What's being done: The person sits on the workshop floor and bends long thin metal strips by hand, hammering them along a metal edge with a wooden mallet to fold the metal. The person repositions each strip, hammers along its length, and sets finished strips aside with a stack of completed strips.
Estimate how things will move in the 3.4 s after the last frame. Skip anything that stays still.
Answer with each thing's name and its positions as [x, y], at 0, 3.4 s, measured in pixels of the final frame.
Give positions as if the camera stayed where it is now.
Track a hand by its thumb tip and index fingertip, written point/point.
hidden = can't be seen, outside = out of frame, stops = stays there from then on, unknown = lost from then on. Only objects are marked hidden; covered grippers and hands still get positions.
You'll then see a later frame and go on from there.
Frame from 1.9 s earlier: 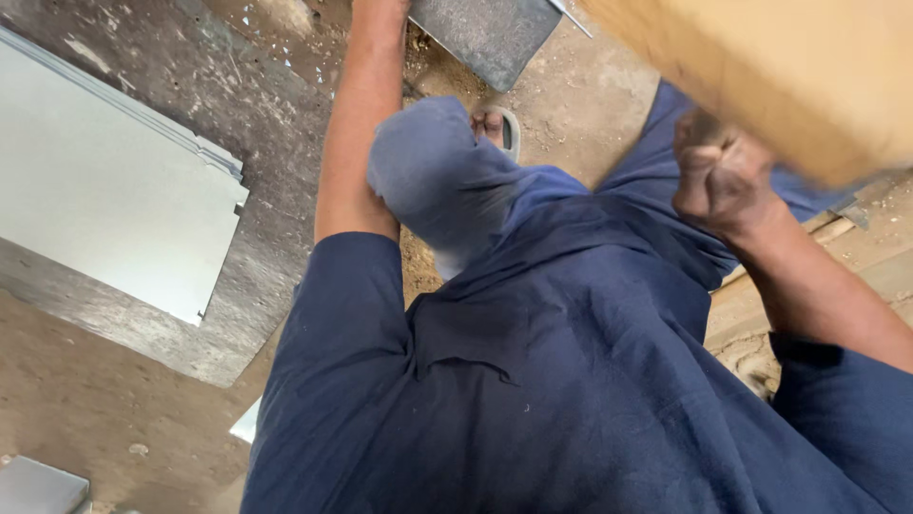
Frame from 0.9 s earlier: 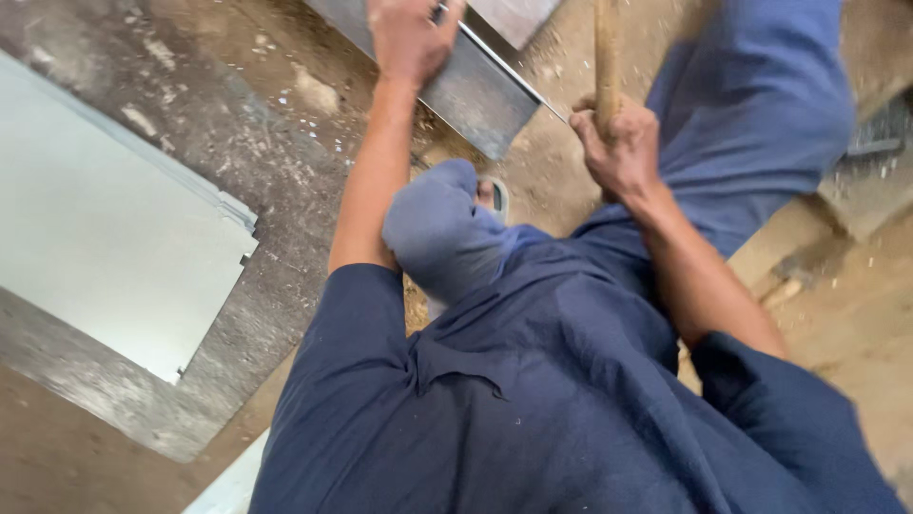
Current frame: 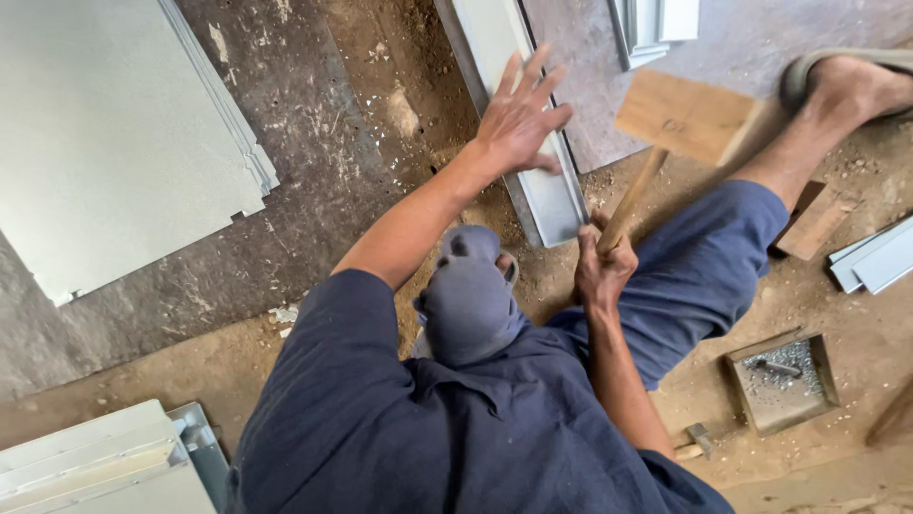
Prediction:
wooden mallet: [673, 136] [589, 136]
right hand: [587, 224]/[600, 214] [590, 201]/[598, 235]

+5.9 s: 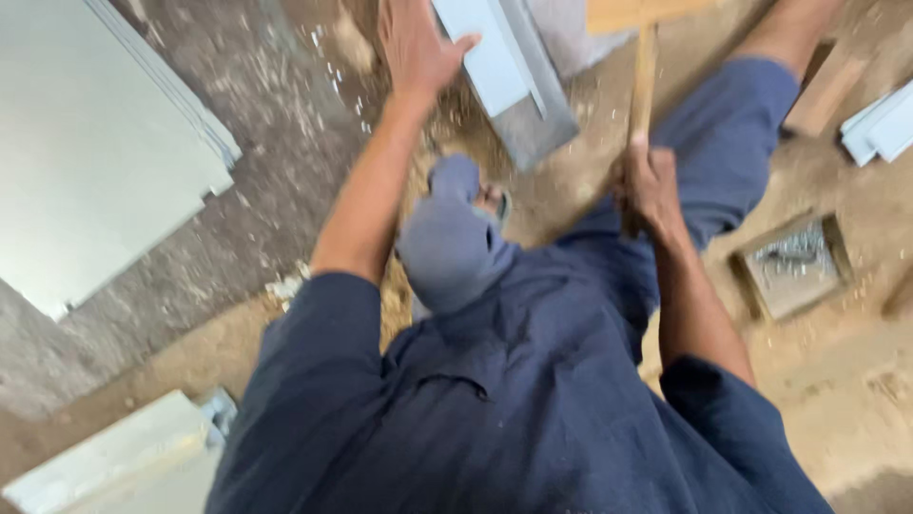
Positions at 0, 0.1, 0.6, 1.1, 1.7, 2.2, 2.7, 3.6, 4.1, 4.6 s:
wooden mallet: [646, 29] [644, 23] [625, 55] stops
long thin metal strip: [478, 43] [455, 6] outside [369, 34] [315, 133] [703, 124] [720, 21] [525, 64] [537, 92] [522, 15]
thin metal wire rod: [522, 64] [522, 64] hidden hidden hidden [196, 150] [346, 101] [330, 4] outside outside
left hand: [481, 27]/outside [463, 28]/outside [494, 102]/[495, 88] outside [31, 54]/[54, 53] [40, 90]/[57, 85] [152, 191]/[156, 193] [516, 60]/[509, 49] [517, 77]/[521, 69] [453, 38]/[467, 28]
right hand: [641, 137]/[620, 177] [632, 127]/[616, 167] [479, 147]/[495, 106] [535, 184]/[534, 118] [525, 186]/[527, 165] outside [812, 182]/[827, 172] unknown

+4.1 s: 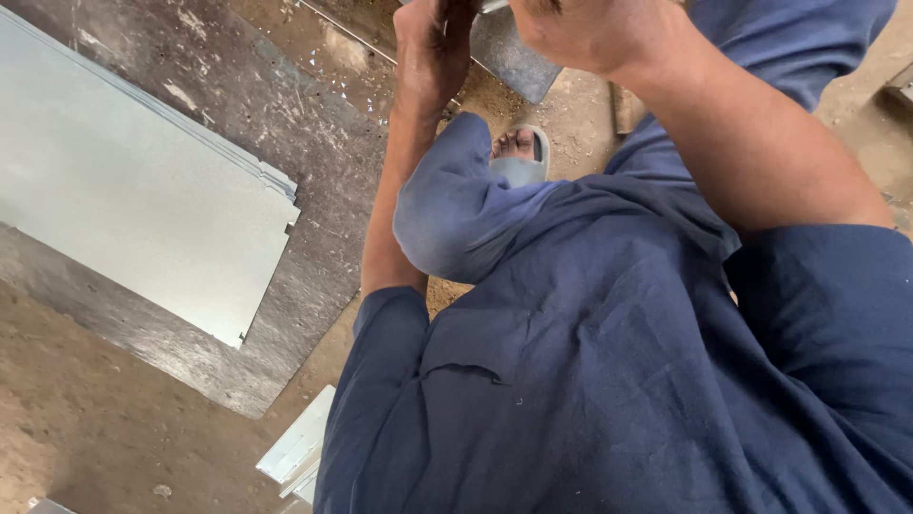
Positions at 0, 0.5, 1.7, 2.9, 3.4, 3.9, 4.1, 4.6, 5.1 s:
long thin metal strip: [478, 7] outside outside outside stops

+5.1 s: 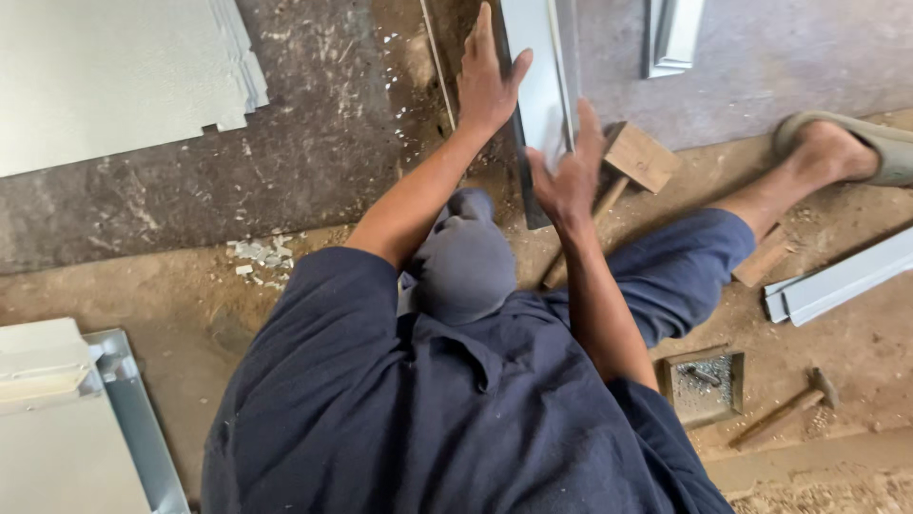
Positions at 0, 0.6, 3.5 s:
wooden mallet: [633, 168] [633, 168] [589, 202]
long thin metal strip: [539, 71] [538, 95] hidden
thin metal wire rod: [438, 64] [445, 96] hidden
left hand: [530, 47]/outside [458, 101]/[439, 91] unknown
right hand: [539, 155]/[573, 123] [483, 210]/[489, 211] [585, 260]/[577, 285]

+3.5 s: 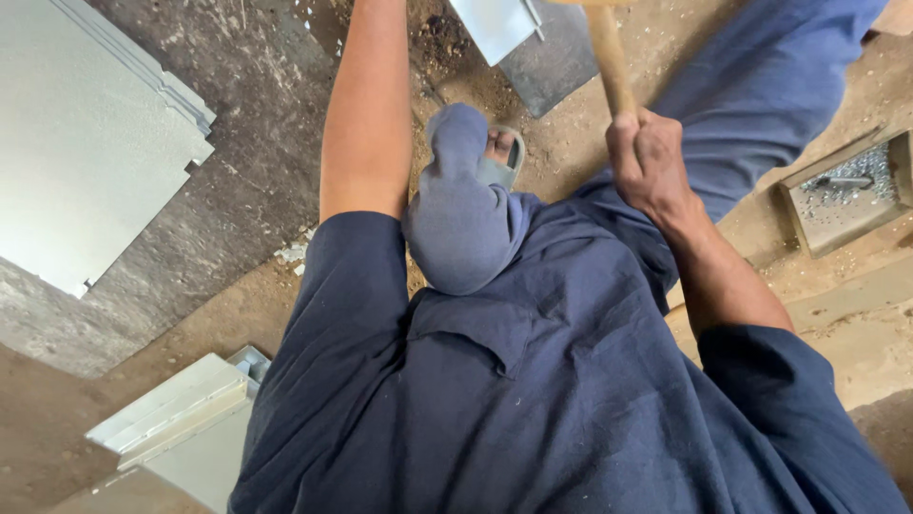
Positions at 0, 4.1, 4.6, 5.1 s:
wooden mallet: [602, 29] [564, 9] outside outside
right hand: [622, 112]/[622, 146] [601, 118]/[610, 134] [614, 77]/[624, 111] outside

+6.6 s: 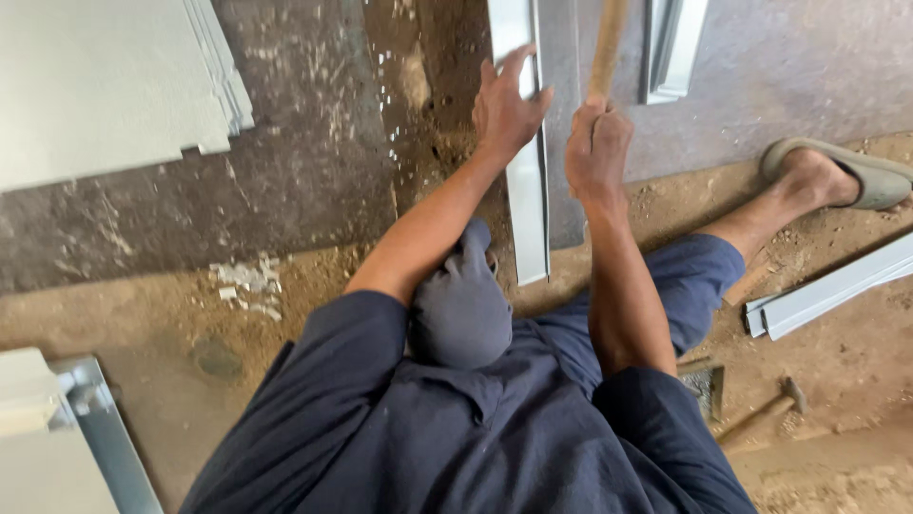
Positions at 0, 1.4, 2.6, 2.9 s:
wooden mallet: [611, 40] outside outside outside
long thin metal strip: [522, 150] [524, 143] [528, 127] [528, 132]
thin metal wire rod: [544, 154] [543, 142] [551, 132] [551, 138]
left hand: [546, 96]/[529, 47] [545, 94]/[532, 43] [556, 80]/[541, 33] [557, 80]/[541, 32]
right hand: [587, 97]/[577, 132] [581, 34]/[573, 66] [587, 34]/[580, 74] [592, 35]/[579, 65]

